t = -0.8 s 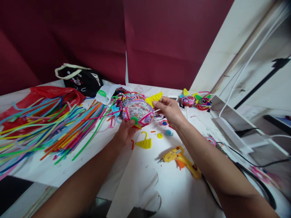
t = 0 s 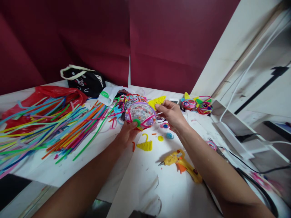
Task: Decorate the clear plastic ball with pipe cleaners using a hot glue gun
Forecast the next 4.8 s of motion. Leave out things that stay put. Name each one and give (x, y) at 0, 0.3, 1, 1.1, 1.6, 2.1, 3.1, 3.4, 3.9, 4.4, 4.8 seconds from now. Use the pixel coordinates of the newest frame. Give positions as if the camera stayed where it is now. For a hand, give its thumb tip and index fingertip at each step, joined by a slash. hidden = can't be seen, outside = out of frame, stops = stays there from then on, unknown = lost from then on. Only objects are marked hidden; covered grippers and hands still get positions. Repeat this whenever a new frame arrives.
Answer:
left hand: (138, 121)/(138, 109) (138, 121)/(138, 110) (138, 122)/(137, 109) (137, 122)/(137, 109) (135, 124)/(136, 109) (135, 124)/(135, 108) (132, 122)/(135, 109) (133, 123)/(136, 109) (135, 120)/(136, 108) (132, 114)/(140, 109) (133, 115)/(138, 108)

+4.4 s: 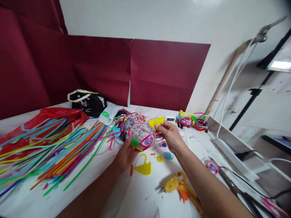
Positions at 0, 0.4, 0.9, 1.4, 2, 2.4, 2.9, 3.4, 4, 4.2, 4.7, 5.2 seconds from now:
clear plastic ball decorated with pipe cleaners: (141, 136) (141, 136) (141, 137) (142, 138) (142, 139) (147, 140) (155, 142) (154, 145) (155, 148) stops
yellow pipe cleaner triangle: (156, 123) (155, 124) (155, 124) (156, 124) (157, 125) (162, 129) (170, 132) (168, 135) (166, 134) (165, 133) stops
left hand: (131, 135)/(140, 129) (133, 136)/(138, 128) (133, 138)/(138, 130) (134, 139)/(139, 130) (137, 141)/(141, 131) (144, 146)/(142, 131) (155, 147)/(151, 133) (157, 152)/(152, 133) (161, 138)/(162, 135) (160, 136)/(161, 135) stops
right hand: (154, 125)/(159, 129) (153, 126)/(157, 129) (154, 126)/(158, 130) (154, 127)/(157, 130) (155, 129)/(161, 132) (160, 133)/(166, 135) (168, 133)/(167, 133) (166, 137)/(165, 134) (164, 139)/(168, 141) (163, 139)/(167, 141) (180, 154)/(180, 154) (189, 197)/(187, 189)

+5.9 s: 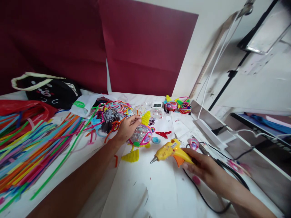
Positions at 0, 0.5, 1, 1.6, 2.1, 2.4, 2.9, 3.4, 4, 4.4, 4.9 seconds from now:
yellow hot glue gun: (173, 150) (183, 133) (176, 130) (172, 128) (168, 128) stops
right hand: (182, 163)/(176, 153) (182, 143)/(185, 144) (171, 138)/(175, 133) (167, 138)/(172, 132) (164, 135)/(170, 133) (164, 135)/(169, 132) (162, 135)/(168, 133) (165, 135)/(172, 134) (163, 133)/(168, 130) (163, 134)/(169, 130) (165, 134)/(171, 131)

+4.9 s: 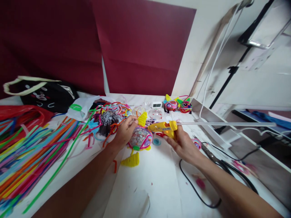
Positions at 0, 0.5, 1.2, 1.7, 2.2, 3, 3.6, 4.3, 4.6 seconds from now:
yellow pipe cleaner triangle: (142, 119) (142, 119) (143, 119) (143, 119) (143, 119) (147, 124) stops
yellow hot glue gun: (167, 128) (165, 127) (170, 130) (175, 154) (170, 161) stops
right hand: (166, 137)/(172, 133) (164, 136)/(170, 132) (168, 138)/(174, 135) (174, 164)/(176, 158) (152, 129)/(154, 123) (151, 124)/(155, 128) (149, 125)/(153, 129) stops

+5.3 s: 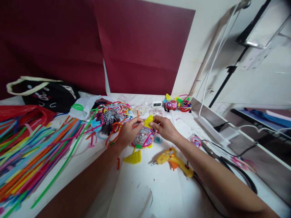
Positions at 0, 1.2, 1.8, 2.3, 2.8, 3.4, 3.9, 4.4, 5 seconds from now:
left hand: (143, 123)/(144, 124) (144, 124)/(144, 124) (144, 123)/(144, 123) (144, 123)/(144, 124) (144, 124)/(145, 125) (143, 124)/(144, 125) (144, 126)/(145, 122) (143, 138)/(146, 120) (143, 138)/(146, 120)

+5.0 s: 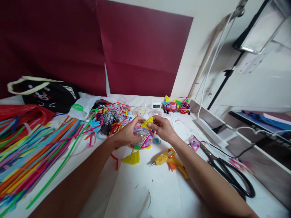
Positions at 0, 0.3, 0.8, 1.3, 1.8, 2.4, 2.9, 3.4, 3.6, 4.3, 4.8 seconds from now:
left hand: (142, 139)/(145, 121) (142, 139)/(145, 121) (142, 138)/(145, 121) (143, 138)/(145, 121) (143, 139)/(145, 121) (142, 139)/(144, 120) (143, 139)/(143, 121) (133, 146)/(131, 123) (133, 147)/(131, 125) (134, 142)/(133, 127) (132, 140)/(131, 127)

